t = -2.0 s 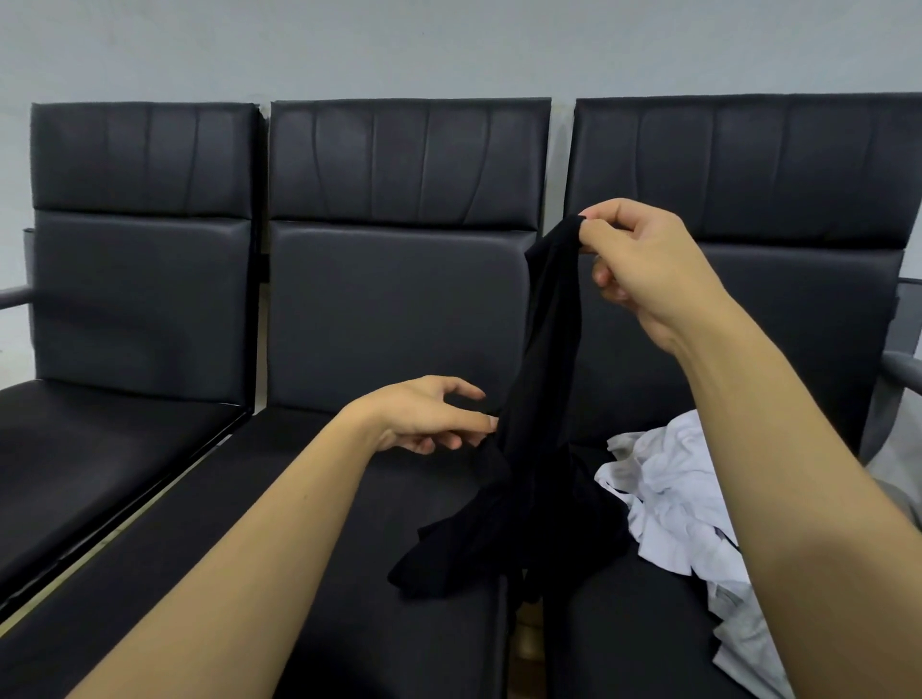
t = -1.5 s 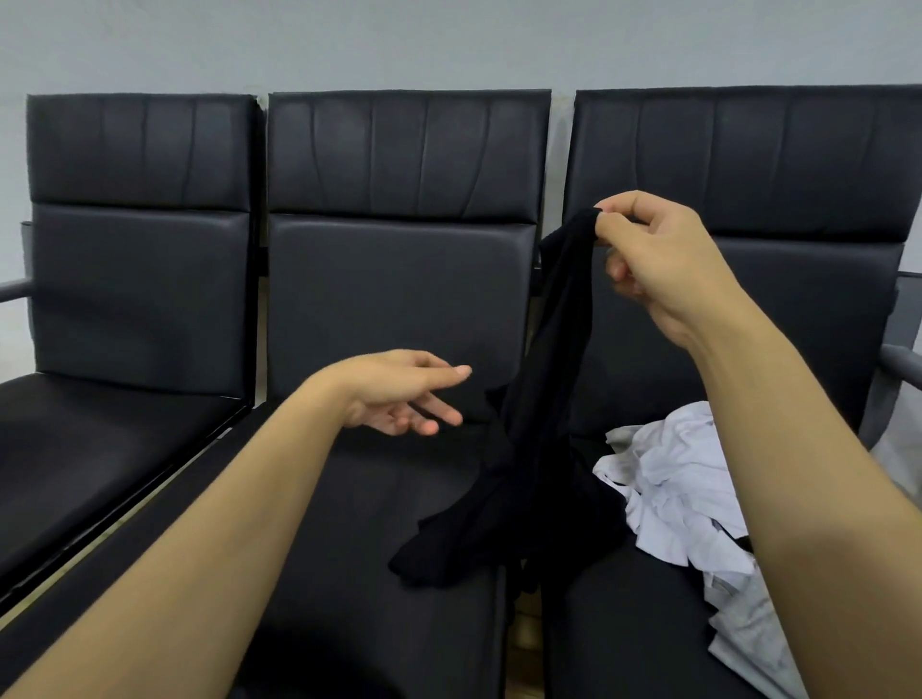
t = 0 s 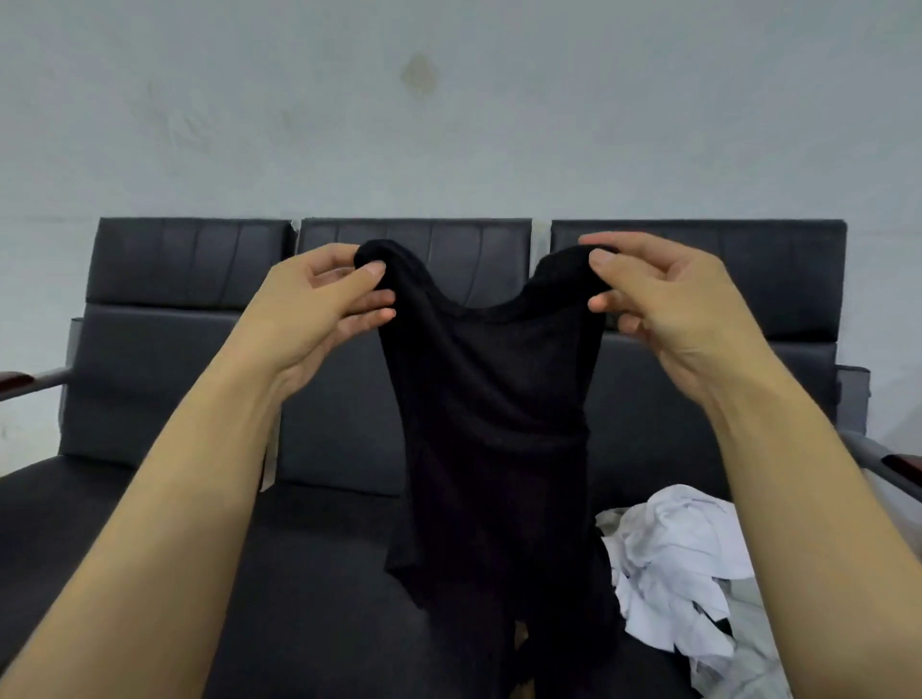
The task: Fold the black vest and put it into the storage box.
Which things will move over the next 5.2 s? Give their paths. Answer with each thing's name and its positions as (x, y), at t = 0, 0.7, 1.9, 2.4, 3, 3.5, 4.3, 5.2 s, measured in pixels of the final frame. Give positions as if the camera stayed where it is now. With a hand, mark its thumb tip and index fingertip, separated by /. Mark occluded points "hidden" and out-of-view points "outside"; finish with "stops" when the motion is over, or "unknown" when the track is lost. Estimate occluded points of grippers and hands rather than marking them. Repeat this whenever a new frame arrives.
black vest: (501, 468) (474, 434) (453, 508) (471, 539) (484, 567) (498, 575) (521, 474) (444, 332)
left hand: (381, 271)/(388, 263) (243, 91)/(255, 74) (337, 282)/(358, 259) (421, 359)/(420, 358) (475, 329)/(477, 328) (457, 326)/(488, 304) (475, 431)/(498, 397) (385, 219)/(381, 237)
right hand: (600, 253)/(587, 243) (684, 82)/(691, 28) (571, 233)/(559, 219) (524, 336)/(523, 341) (485, 324)/(489, 323) (503, 322)/(503, 310) (550, 179)/(535, 189) outside/(598, 14)

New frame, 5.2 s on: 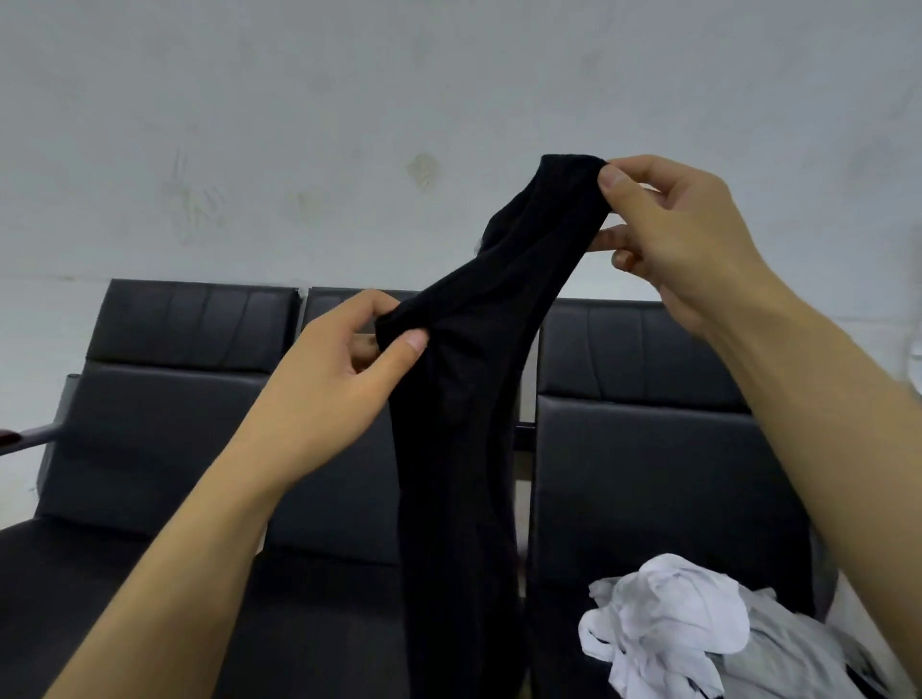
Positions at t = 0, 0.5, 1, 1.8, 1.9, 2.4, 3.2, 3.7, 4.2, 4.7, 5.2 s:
black vest: (464, 425) (487, 488) (452, 551) (465, 604) (468, 608) (505, 621) (483, 620) (494, 611) (499, 604) (484, 568) (437, 500)
left hand: (421, 335)/(416, 347) (472, 378)/(470, 391) (459, 416)/(442, 426) (430, 398)/(420, 420) (421, 396)/(408, 418) (383, 427)/(378, 451) (368, 452)/(360, 468) (382, 445)/(368, 459) (426, 505)/(416, 479) (385, 481)/(389, 479) (359, 345)/(355, 339)
right hand: (608, 175)/(588, 182) (561, 249)/(548, 253) (532, 386)/(519, 387) (498, 525)/(473, 518) (510, 534)/(491, 528) (550, 502)/(540, 515) (550, 498)/(547, 510) (545, 479)/(548, 491) (542, 442)/(530, 449) (548, 457)/(530, 439) (572, 372)/(554, 360)

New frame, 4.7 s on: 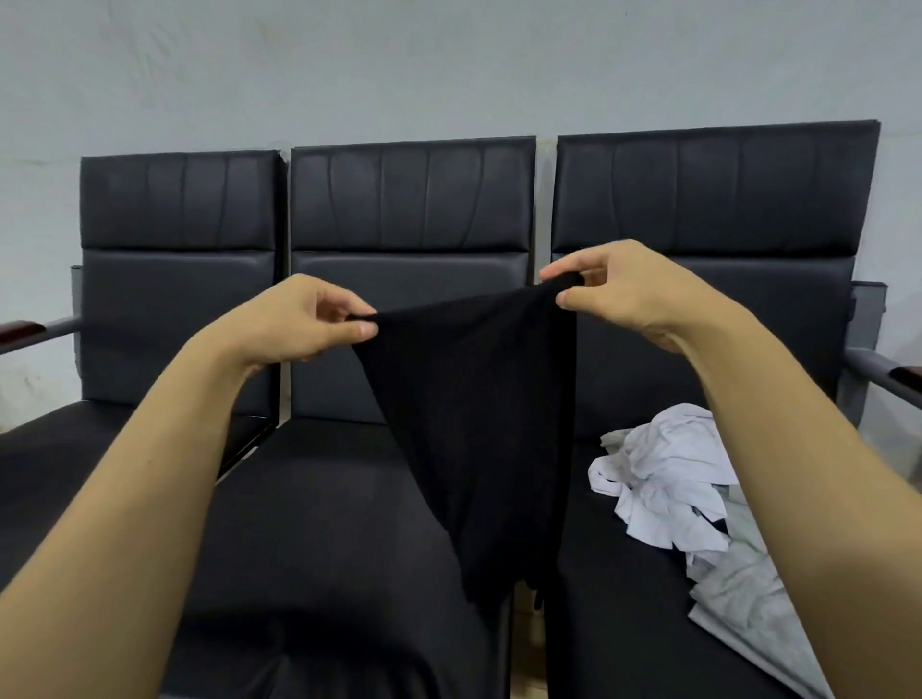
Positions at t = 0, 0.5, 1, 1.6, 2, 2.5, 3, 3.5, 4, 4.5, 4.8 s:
black vest: (487, 411) (429, 340) (464, 410) (424, 455) (425, 589) (413, 562) (391, 564) (407, 593) (399, 563) (394, 556) (395, 554)
left hand: (378, 331)/(382, 329) (316, 157)/(311, 152) (369, 260)/(363, 261) (346, 407)/(335, 405) (343, 512)/(334, 511) (353, 478)/(343, 479) (318, 484)/(308, 485) (310, 557)/(307, 559) (316, 517)/(314, 521) (316, 513)/(308, 513) (318, 532)/(304, 528)
right hand: (556, 298)/(536, 281) (583, 180)/(561, 169) (558, 244)/(551, 240) (500, 369)/(499, 377) (498, 476)/(497, 478) (454, 450)/(455, 452) (479, 456)/(481, 465) (438, 511)/(438, 510) (428, 478)/(426, 482) (427, 476)/(428, 473) (426, 496)/(440, 486)

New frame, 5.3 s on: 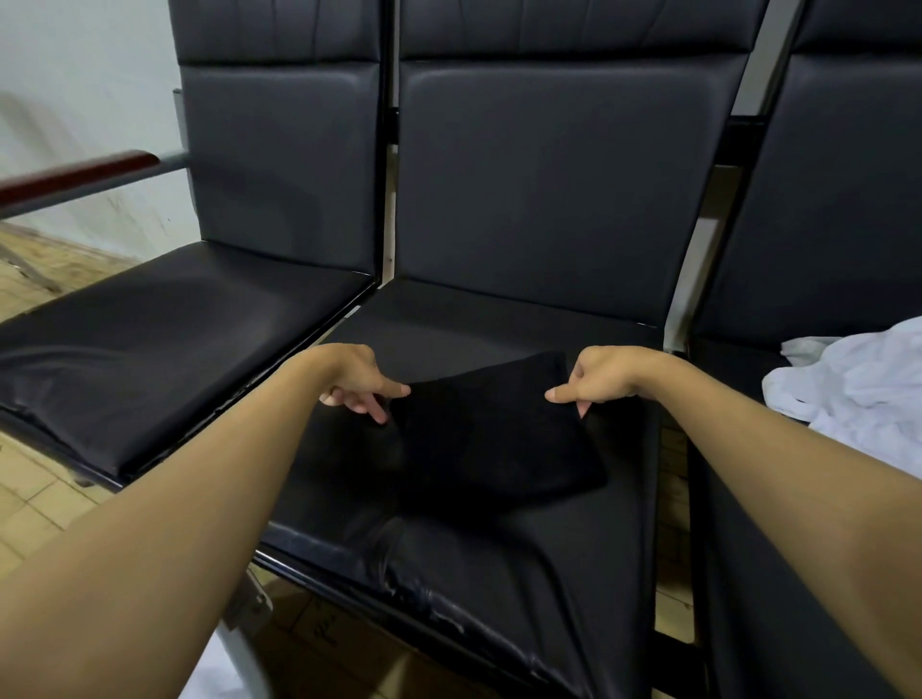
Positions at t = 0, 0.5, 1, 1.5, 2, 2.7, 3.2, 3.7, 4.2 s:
black vest: (497, 432) (500, 433) (495, 432) (503, 465) (487, 459) outside outside outside outside
left hand: (407, 391)/(384, 400) (427, 391)/(429, 389) (400, 409)/(413, 394) (428, 398)/(413, 405) (401, 429)/(397, 411) outside outside outside outside
right hand: (547, 389)/(579, 416) (531, 367)/(554, 354) (581, 399)/(580, 389) (563, 418)/(560, 416) (554, 443)/(557, 427) (262, 515)/(225, 477) outside/(112, 661) outside/(27, 683) outside

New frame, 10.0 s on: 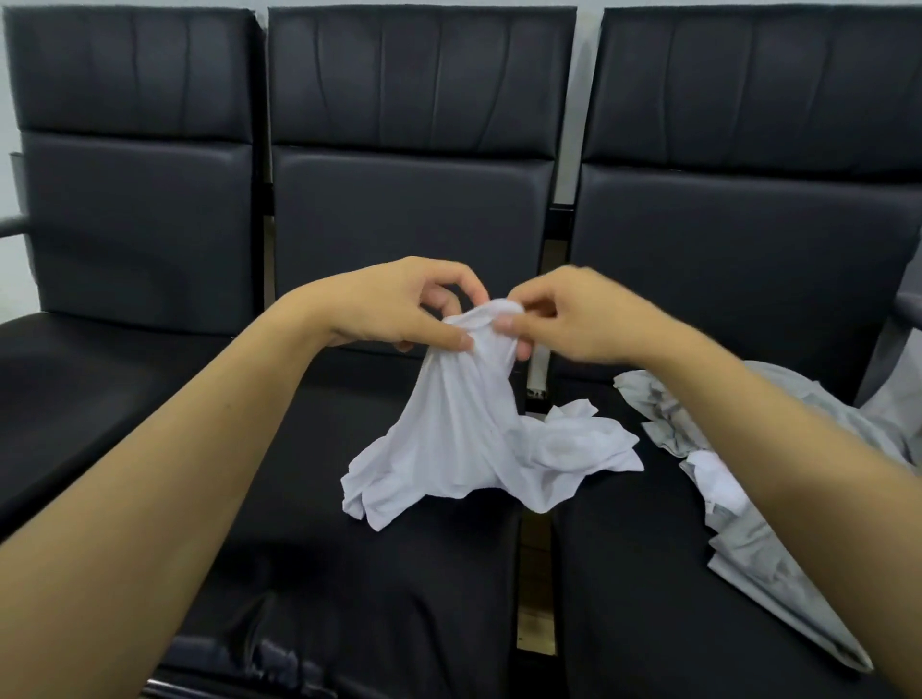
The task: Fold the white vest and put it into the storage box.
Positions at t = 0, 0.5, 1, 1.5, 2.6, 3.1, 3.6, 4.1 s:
white vest: (468, 425) (479, 373) (462, 369) (503, 375) (466, 361) (447, 451) (493, 366) (559, 328)
left hand: (469, 343)/(485, 323) (365, 381)/(367, 375) (360, 327)/(354, 321) (459, 275)/(460, 266) (360, 191)/(354, 204) (508, 275)/(478, 284) (526, 328)/(474, 348) (539, 211)/(520, 243)
right hand: (498, 321)/(506, 340) (589, 225)/(593, 242) (585, 242)/(590, 266) (552, 209)/(537, 235) (540, 337)/(560, 359) (523, 240)/(496, 234) (589, 129)/(599, 19) (590, 76)/outside

